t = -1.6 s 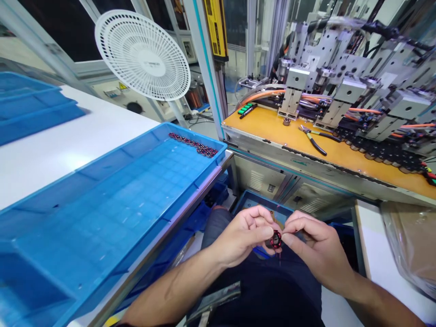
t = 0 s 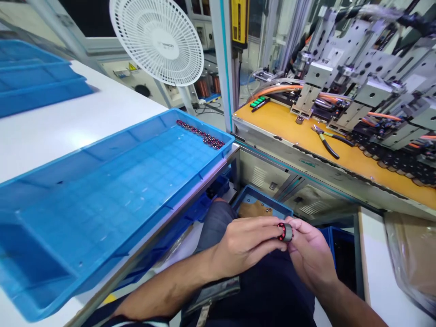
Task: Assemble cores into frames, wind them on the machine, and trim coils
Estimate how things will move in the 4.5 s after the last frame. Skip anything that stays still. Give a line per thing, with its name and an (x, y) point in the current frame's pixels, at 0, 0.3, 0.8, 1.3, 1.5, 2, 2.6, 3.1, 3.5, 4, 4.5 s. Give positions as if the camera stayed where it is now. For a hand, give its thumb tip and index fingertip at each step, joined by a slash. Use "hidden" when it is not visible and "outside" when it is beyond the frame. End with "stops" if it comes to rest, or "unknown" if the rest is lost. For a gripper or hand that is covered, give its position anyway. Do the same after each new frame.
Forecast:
red-wound stator core: (285, 233) (277, 236) (282, 243) (298, 252) (296, 251) (278, 244) (283, 235) (290, 237) (286, 239) (280, 239) (277, 242)
left hand: (282, 244)/(290, 237) (279, 249)/(285, 244) (285, 257)/(289, 253) (297, 265)/(306, 259) (291, 263)/(297, 258) (273, 270)/(270, 234) (282, 252)/(283, 222) (290, 254)/(293, 228) (293, 256)/(288, 231) (284, 258)/(277, 249) (280, 264)/(277, 254)
right hand: (288, 231)/(286, 234) (290, 239)/(291, 251) (301, 260)/(299, 262) (300, 250)/(302, 259) (298, 250)/(298, 256) (288, 247)/(291, 256) (299, 246)/(302, 254) (301, 238)/(299, 251) (291, 238)/(287, 240) (287, 238)/(283, 240) (286, 243)/(286, 253)

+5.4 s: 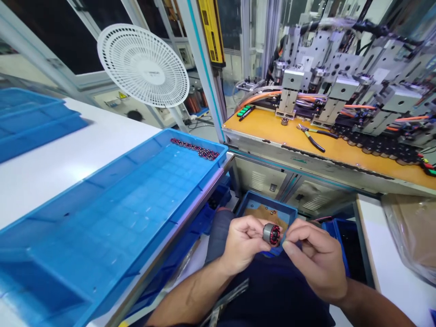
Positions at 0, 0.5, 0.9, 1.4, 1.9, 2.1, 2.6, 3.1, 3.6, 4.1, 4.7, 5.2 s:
red-wound stator core: (271, 234) (272, 227) (268, 224) (270, 228) (281, 225) (280, 227) (272, 225) (260, 217) (266, 216) (271, 219) (266, 215) (271, 207)
left hand: (271, 252)/(264, 239) (273, 240)/(264, 231) (269, 238)/(263, 229) (272, 246)/(265, 236) (284, 238)/(279, 232) (283, 242)/(272, 229) (273, 241)/(261, 218) (259, 230)/(259, 217) (264, 227)/(268, 214) (268, 230)/(273, 220) (262, 221)/(261, 209) (264, 208)/(261, 207)
right hand: (285, 241)/(288, 251) (291, 242)/(294, 254) (324, 250)/(322, 240) (291, 229)/(286, 235) (283, 225)/(284, 233) (275, 226)/(277, 238) (266, 230)/(272, 239) (282, 224)/(277, 227) (287, 227)/(281, 229) (290, 228)/(285, 229) (291, 225)/(288, 230) (278, 214)/(282, 223)

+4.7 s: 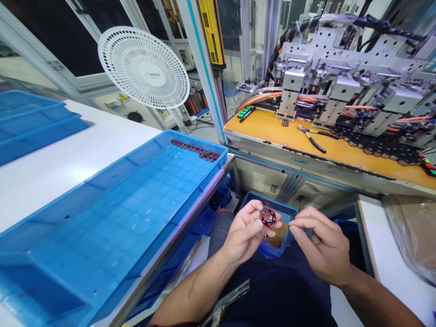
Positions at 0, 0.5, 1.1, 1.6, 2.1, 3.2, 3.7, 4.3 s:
red-wound stator core: (268, 217) (272, 209) hidden hidden hidden hidden hidden hidden
copper-wound stator core: (285, 123) (285, 123) (285, 123) (283, 162) (274, 214) (290, 232) (289, 236) (290, 241)
left hand: (264, 224)/(263, 211) (265, 210)/(262, 208) (286, 125)/(280, 116) (290, 164)/(286, 138) (272, 224)/(263, 195) (293, 242)/(285, 205) (292, 255)/(296, 227) (293, 255)/(296, 231)
right hand: (293, 227)/(291, 233) (279, 216)/(283, 225) (275, 216)/(276, 218) (333, 220)/(330, 207) (308, 250)/(290, 241) (300, 237)/(300, 234) (300, 228)/(307, 243) (303, 240)/(310, 245)

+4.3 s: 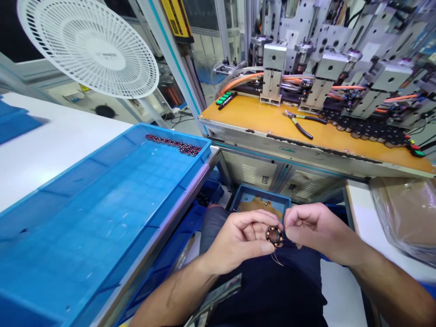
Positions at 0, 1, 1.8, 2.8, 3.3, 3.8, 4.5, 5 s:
copper-wound stator core: (275, 236) (277, 242) (272, 246) (270, 242) (275, 231) (278, 241) (277, 234) (275, 219)
left hand: (274, 254)/(278, 226) (279, 260)/(281, 239) (276, 276)/(278, 238) (273, 266)/(278, 236) (271, 243)/(276, 226) (255, 260)/(266, 225) (251, 266)/(252, 229) (273, 246)/(263, 228)
right hand: (285, 236)/(294, 239) (282, 239)/(285, 247) (283, 250)/(291, 263) (288, 242)/(279, 245) (289, 235)/(286, 240) (293, 239)/(290, 245) (289, 234)/(284, 235) (291, 222)/(286, 227)

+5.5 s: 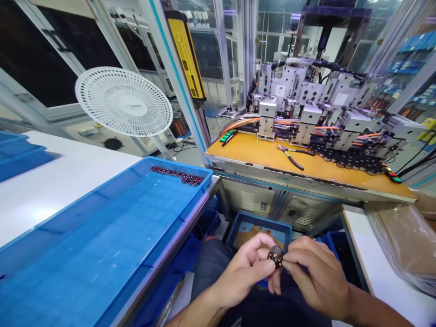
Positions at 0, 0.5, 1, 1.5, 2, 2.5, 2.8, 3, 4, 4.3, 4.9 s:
copper-wound stator core: (275, 257) (271, 255) (268, 251) (280, 245) (273, 252) (267, 252) (271, 260) (267, 260) (241, 239) (249, 235) (250, 240)
green and black cutting pliers: (290, 154) (290, 154) (290, 154) (290, 154) (290, 154) (290, 154) (290, 154) (290, 154) (300, 192) (283, 269) (277, 270)
left hand: (273, 263)/(275, 255) (276, 270)/(260, 260) (270, 270)/(263, 257) (270, 262)/(268, 238) (276, 264)/(279, 245) (271, 263)/(273, 251) (273, 269)/(281, 258) (272, 274)/(276, 262) (242, 248)/(245, 242) (250, 245)/(252, 239) (251, 251)/(254, 243)
right hand: (293, 261)/(285, 264) (287, 253)/(283, 258) (271, 263)/(268, 261) (286, 247)/(283, 242) (286, 262)/(281, 261) (301, 248)/(302, 252) (299, 272)/(279, 260) (282, 262)/(287, 277) (303, 205)/(296, 186) (295, 308)/(285, 259) (288, 301)/(274, 257)

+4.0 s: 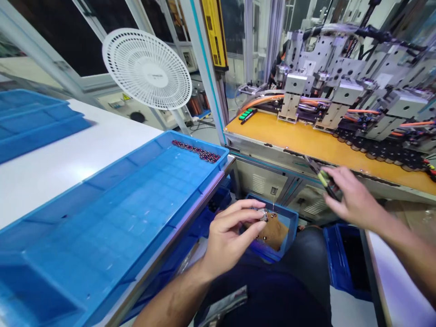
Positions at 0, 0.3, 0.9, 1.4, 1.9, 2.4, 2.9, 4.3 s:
copper-wound stator core: (262, 215) (270, 213) (270, 218) (271, 219) (273, 226) (267, 228) (269, 230) (176, 188)
green and black cutting pliers: (324, 179) (302, 250) (297, 250) (295, 245) (302, 258) (294, 257) (295, 257) (293, 128)
left hand: (263, 224)/(266, 219) (270, 223)/(273, 217) (270, 228)/(275, 221) (271, 231)/(275, 225) (267, 237)/(259, 232) (261, 239)/(255, 234) (264, 241)/(258, 237) (179, 186)/(181, 184)
right hand: (324, 193)/(320, 173) (312, 287)/(304, 241) (305, 279)/(294, 238) (298, 266)/(287, 234) (313, 295)/(301, 247) (307, 300)/(295, 248) (302, 297)/(295, 247) (295, 136)/(295, 124)

